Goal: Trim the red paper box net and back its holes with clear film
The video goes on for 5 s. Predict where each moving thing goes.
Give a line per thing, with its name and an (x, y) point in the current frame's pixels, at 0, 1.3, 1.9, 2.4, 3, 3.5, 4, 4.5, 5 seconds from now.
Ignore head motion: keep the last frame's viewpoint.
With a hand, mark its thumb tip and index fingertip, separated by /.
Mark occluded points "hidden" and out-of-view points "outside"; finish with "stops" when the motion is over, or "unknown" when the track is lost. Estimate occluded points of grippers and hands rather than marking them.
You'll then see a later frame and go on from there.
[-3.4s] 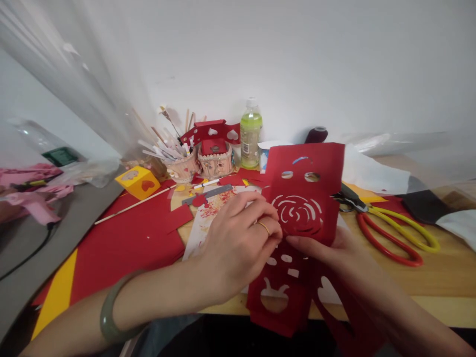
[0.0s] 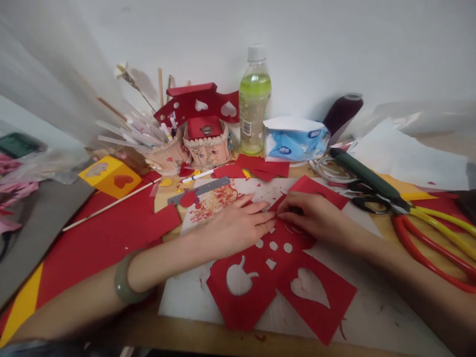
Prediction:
red paper box net with cut-outs: (280, 248) (278, 246) (278, 246) (278, 246) (283, 250) (319, 217) (336, 228) (384, 203) (387, 202)
left hand: (265, 227)/(272, 225) (265, 229)/(274, 228) (263, 230)/(274, 228) (261, 229)/(274, 227) (278, 229)/(275, 201) (305, 209)/(303, 196) (294, 169)/(306, 202) (298, 165)/(323, 164) (293, 199)/(361, 177)
right hand: (282, 212)/(278, 216) (283, 212)/(283, 219) (280, 209)/(284, 217) (350, 158)/(344, 144) (314, 186)/(305, 174) (351, 190)/(319, 187) (335, 198)/(320, 188) (430, 234)/(405, 240) (443, 228)/(405, 239)

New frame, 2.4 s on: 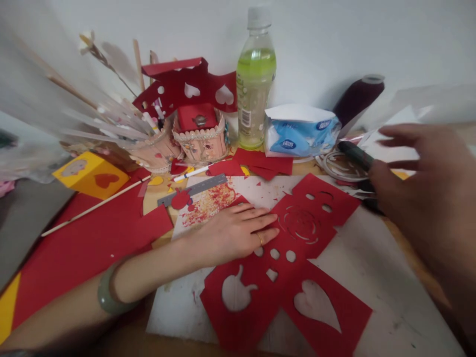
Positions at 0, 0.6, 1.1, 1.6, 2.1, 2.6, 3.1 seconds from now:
red paper box net with cut-outs: (279, 256) (286, 261) (337, 236) (363, 256) (454, 236) hidden (418, 237)
left hand: (260, 235)/(276, 232) (280, 234)/(276, 203) (317, 222)/(314, 204) (309, 175)/(320, 215) (317, 173)/(357, 173) unknown
right hand: (371, 155)/(363, 137) (325, 189)/(313, 173) (383, 203)/(334, 193) (361, 213)/(337, 196) unknown

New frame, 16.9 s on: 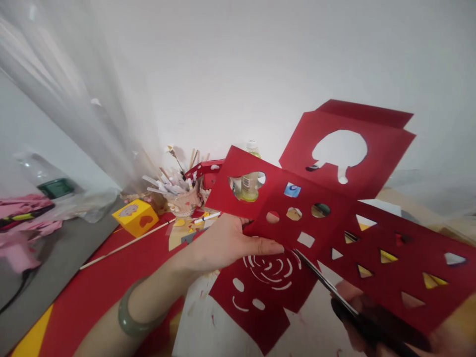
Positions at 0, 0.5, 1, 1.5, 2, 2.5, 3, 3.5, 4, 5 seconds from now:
red paper box net with cut-outs: (294, 223) (277, 203) (273, 202) (285, 214) (283, 218) (284, 219) (285, 221) (285, 221) (267, 196) (256, 185)
small black-handled scissors: hidden (353, 291) (313, 261) (318, 266) (325, 273) hidden hidden hidden (310, 260) (315, 260)
left hand: (288, 246)/(287, 236) (279, 222)/(276, 220) (274, 220)/(274, 215) (285, 231)/(286, 221) (285, 238)/(289, 223) (286, 236)/(288, 222) (285, 240)/(294, 221) (285, 242)/(293, 219) (270, 211)/(269, 202) (248, 193)/(251, 195)

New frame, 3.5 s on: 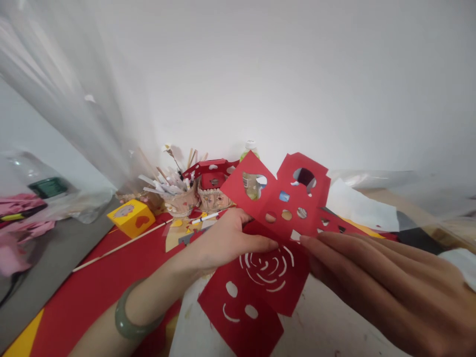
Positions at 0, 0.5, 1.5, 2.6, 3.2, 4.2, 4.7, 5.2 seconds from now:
red paper box net with cut-outs: (283, 221) (264, 196) (254, 185) (271, 201) (282, 205) (280, 206) (279, 208) (285, 208)
small black-handled scissors: hidden (307, 260) (312, 260) hidden (328, 260) (324, 256) (326, 255) hidden
left hand: (282, 243)/(290, 219) (267, 212)/(267, 202) (246, 193)/(249, 195) (268, 212)/(269, 210) (275, 218)/(275, 218) (276, 218)/(276, 227) (276, 220)/(274, 231) (277, 219)/(274, 225)
right hand: (333, 268)/(308, 253) (322, 264)/(306, 258) (347, 271)/(321, 254) unknown

